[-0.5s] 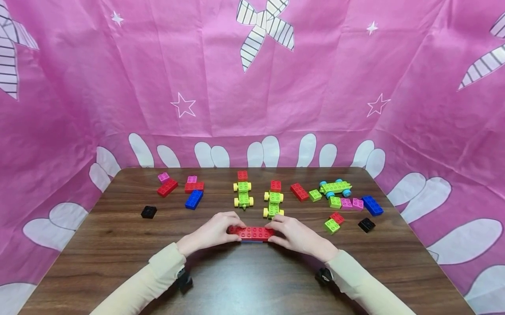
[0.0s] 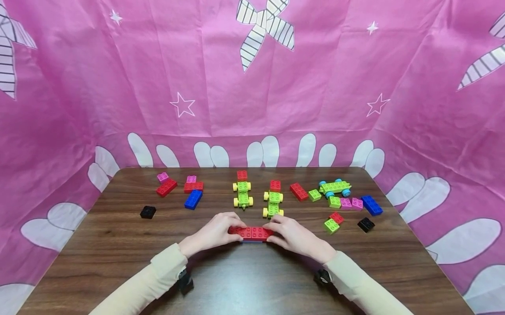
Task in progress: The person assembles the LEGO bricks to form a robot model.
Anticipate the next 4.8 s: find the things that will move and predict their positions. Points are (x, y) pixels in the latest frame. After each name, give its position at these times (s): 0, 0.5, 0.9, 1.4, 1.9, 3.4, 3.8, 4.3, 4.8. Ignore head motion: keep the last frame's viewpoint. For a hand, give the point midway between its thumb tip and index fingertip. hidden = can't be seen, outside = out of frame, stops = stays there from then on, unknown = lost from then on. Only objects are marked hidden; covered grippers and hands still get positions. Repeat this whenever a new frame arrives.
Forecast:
left hand: (250, 237) (252, 236) (252, 236) (253, 236) (251, 236) (250, 238) (251, 239) (244, 198) (243, 176)

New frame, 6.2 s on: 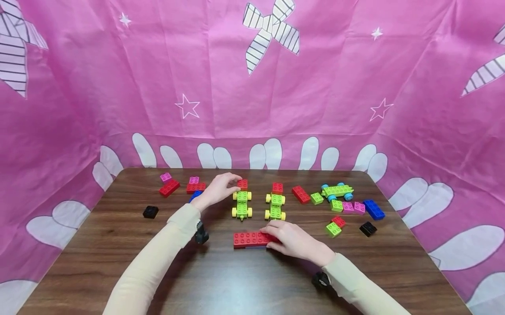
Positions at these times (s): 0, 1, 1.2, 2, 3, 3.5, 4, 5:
long red brick with blue piece underneath: (256, 239) (269, 206) (271, 194) (265, 183) (258, 182) (257, 182) (257, 182) (262, 183)
right hand: (268, 242) (282, 209) (285, 198) (277, 184) (271, 183) (269, 184) (270, 183) (277, 183)

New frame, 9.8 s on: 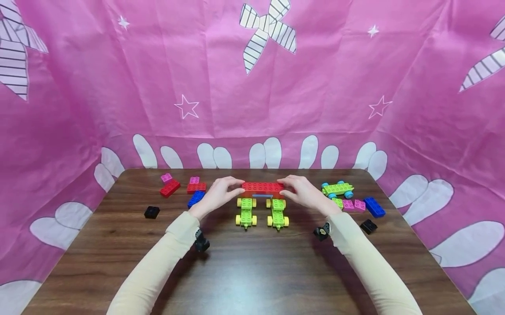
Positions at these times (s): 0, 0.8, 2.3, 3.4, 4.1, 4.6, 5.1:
small black square brick: (151, 212) (151, 212) (151, 212) (152, 214) (155, 213) (168, 205) (183, 202)
left hand: (249, 188) (249, 188) (202, 195) (152, 215) (155, 213) (170, 207) (186, 203)

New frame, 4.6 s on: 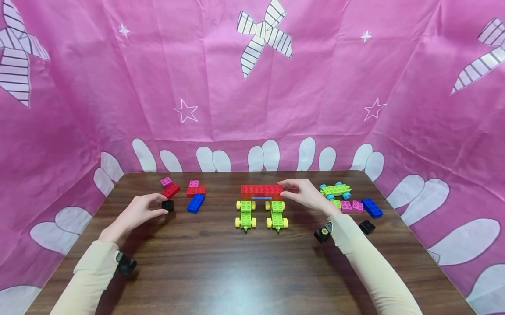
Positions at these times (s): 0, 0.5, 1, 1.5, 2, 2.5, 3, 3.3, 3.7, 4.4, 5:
small black square brick: (168, 206) (183, 202) (198, 199) (212, 194) (224, 188) (231, 185) (237, 184) stops
left hand: (169, 208) (185, 204) (199, 202) (213, 195) (226, 189) (234, 186) (239, 184) (241, 185) (241, 186) (244, 187) (245, 187)

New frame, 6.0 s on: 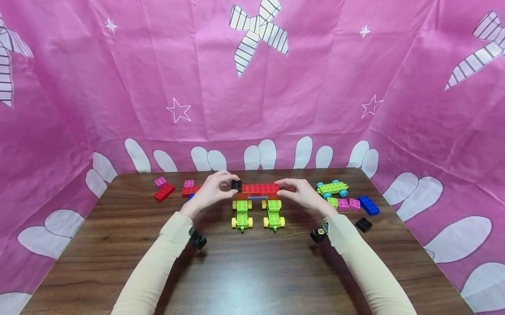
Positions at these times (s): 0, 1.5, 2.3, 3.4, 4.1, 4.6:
right hand: (280, 190) (291, 194) (341, 206) (372, 226) (372, 226) (368, 222)

